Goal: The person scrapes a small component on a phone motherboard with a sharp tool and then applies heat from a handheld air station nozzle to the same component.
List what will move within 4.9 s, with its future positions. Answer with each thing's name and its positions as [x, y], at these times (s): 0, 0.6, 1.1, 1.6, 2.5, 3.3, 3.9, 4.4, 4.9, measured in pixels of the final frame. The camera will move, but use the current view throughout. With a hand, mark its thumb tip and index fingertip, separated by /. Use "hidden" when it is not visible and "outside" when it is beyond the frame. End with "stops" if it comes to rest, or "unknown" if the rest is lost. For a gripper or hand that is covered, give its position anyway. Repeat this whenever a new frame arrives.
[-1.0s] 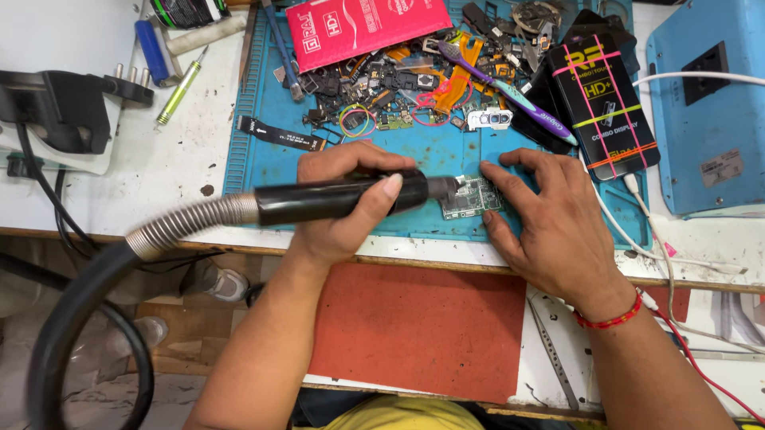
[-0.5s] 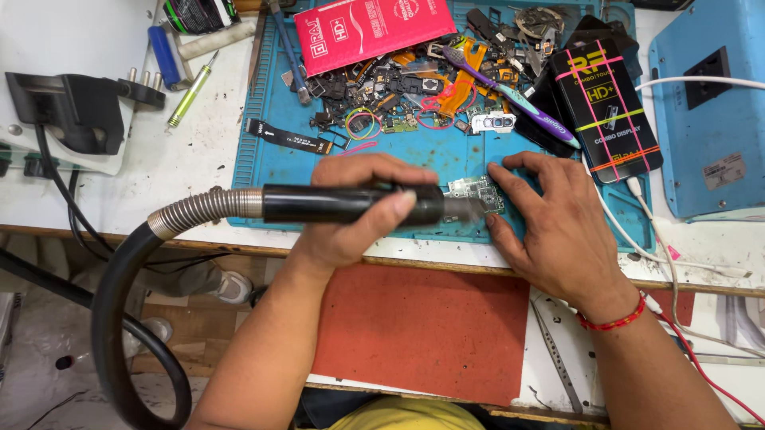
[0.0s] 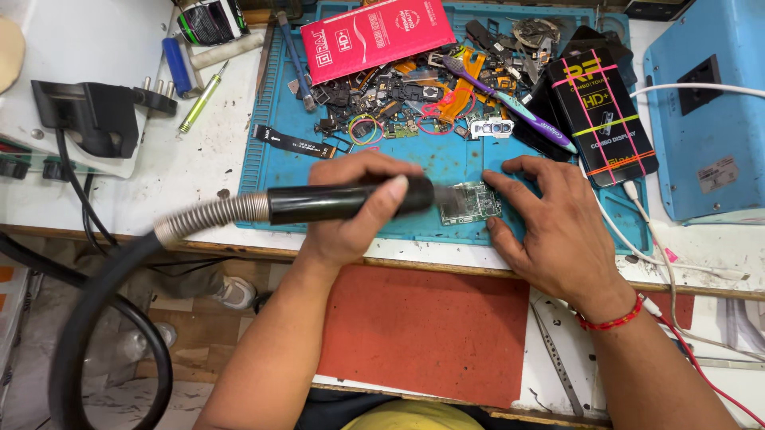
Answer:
black hot air gun with hose: [353, 201] [324, 215] [324, 212] [309, 213] [317, 210] [333, 220] [331, 210] [330, 215] [332, 218]
small green phone motherboard: [470, 203] [469, 198] [464, 194] [466, 190] [471, 193] [465, 190] [468, 186] [469, 195] [472, 189]
left hand: [395, 185]/[405, 175] [360, 198]/[365, 187] [355, 190]/[360, 184] [340, 189]/[352, 181] [353, 191]/[357, 187] [365, 192]/[369, 185] [373, 190]/[374, 178] [360, 193]/[368, 185] [359, 190]/[366, 182]
right hand: [491, 223]/[490, 175] [478, 222]/[478, 173] [478, 213]/[465, 172] [476, 210]/[470, 166] [479, 207]/[476, 169] [485, 205]/[461, 165] [482, 206]/[470, 160] [482, 212]/[472, 170] [486, 206]/[474, 165]

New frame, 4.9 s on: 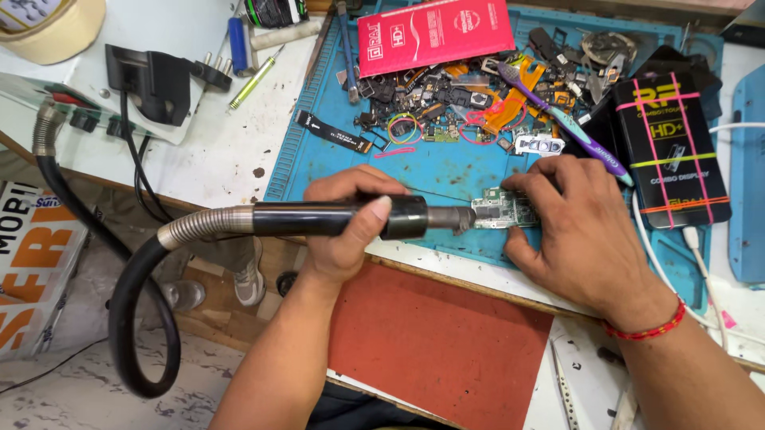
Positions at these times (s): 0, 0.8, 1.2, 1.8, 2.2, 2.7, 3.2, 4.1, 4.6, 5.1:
left hand: [380, 195]/[390, 187] [385, 189]/[392, 181] [395, 197]/[401, 186] [394, 210]/[398, 199] [384, 194]/[390, 186] [390, 195]/[395, 182] [396, 200]/[401, 187] [390, 200]/[396, 190] [386, 202]/[393, 193] [394, 206]/[398, 194]

